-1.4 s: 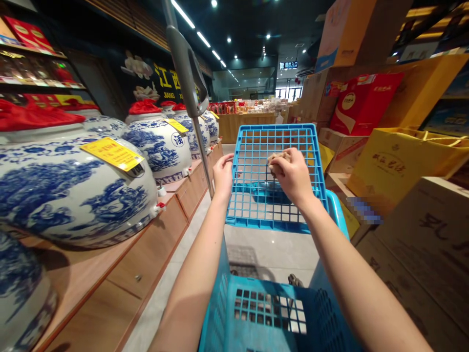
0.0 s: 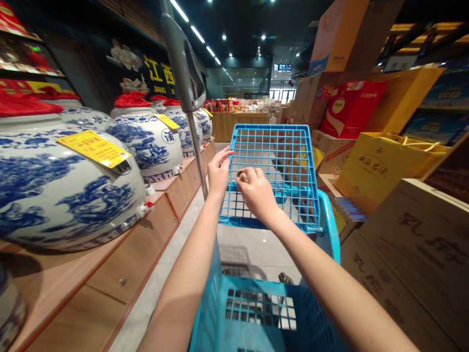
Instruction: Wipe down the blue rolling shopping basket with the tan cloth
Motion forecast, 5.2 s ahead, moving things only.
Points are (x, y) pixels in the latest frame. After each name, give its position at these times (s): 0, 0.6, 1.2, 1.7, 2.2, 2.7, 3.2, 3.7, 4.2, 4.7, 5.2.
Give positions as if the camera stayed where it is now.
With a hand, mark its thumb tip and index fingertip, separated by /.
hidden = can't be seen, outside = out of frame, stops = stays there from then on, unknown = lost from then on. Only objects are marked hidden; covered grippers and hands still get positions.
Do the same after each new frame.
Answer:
tan cloth: (243, 178) (248, 175) (281, 161) (306, 154) (266, 161) (253, 179) (265, 175) (293, 165) (286, 165) (276, 167) (252, 183)
left hand: (228, 160)/(235, 154) (229, 161)/(237, 156) (228, 160)/(237, 156) (227, 162)/(236, 155) (226, 161)/(235, 155) (226, 163)/(237, 156) (233, 163)/(245, 160) stops
right hand: (241, 181)/(238, 184) (244, 177)/(239, 177) (278, 166)/(268, 159) (298, 160)/(292, 147) (263, 167)/(257, 166) (254, 182)/(246, 185) (263, 179)/(255, 180) (289, 171)/(280, 168) (282, 172)/(276, 161) (272, 172)/(265, 173) (251, 185)/(247, 188)

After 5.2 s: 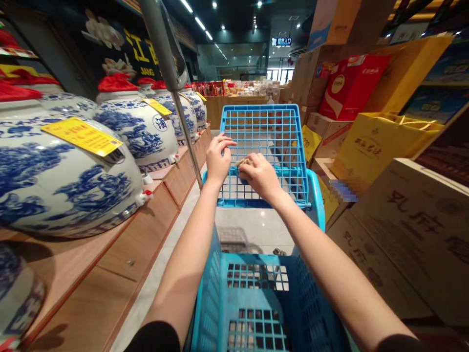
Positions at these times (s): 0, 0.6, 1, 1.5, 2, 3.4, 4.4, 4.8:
tan cloth: (245, 167) (242, 167) (267, 154) (286, 152) (286, 152) (261, 153) (278, 146) (274, 144)
right hand: (245, 169)/(241, 172) (241, 171)/(238, 175) (266, 161)/(258, 159) (282, 153)/(276, 151) (283, 152)/(275, 148) (261, 161)/(249, 152) (277, 152)/(265, 143) (274, 156)/(260, 145)

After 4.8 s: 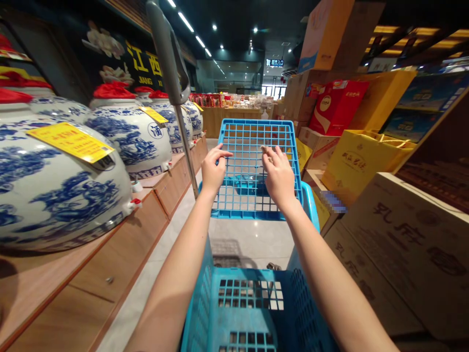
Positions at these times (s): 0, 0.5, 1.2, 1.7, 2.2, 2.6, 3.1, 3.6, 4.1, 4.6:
tan cloth: (269, 156) (260, 161) (257, 162) (259, 160) (255, 160) (255, 160) (281, 154) (250, 159) (238, 163) (246, 161)
right hand: (268, 167)/(255, 157) (264, 168)/(250, 158) (261, 172)/(253, 155) (261, 173)/(256, 155) (258, 171)/(253, 154) (259, 172)/(252, 156) (280, 167)/(273, 150) (260, 170)/(249, 163) (250, 178)/(237, 166) (250, 180)/(240, 165)

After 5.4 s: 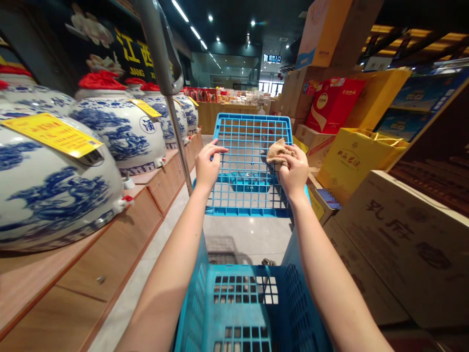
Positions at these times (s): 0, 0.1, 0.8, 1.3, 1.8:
tan cloth: (277, 154) (277, 154) (277, 154) (277, 154) (303, 154)
right hand: (283, 166)/(274, 160) (282, 166)/(273, 163) (282, 165)/(272, 162) (281, 166)/(271, 163) (296, 162)/(298, 141)

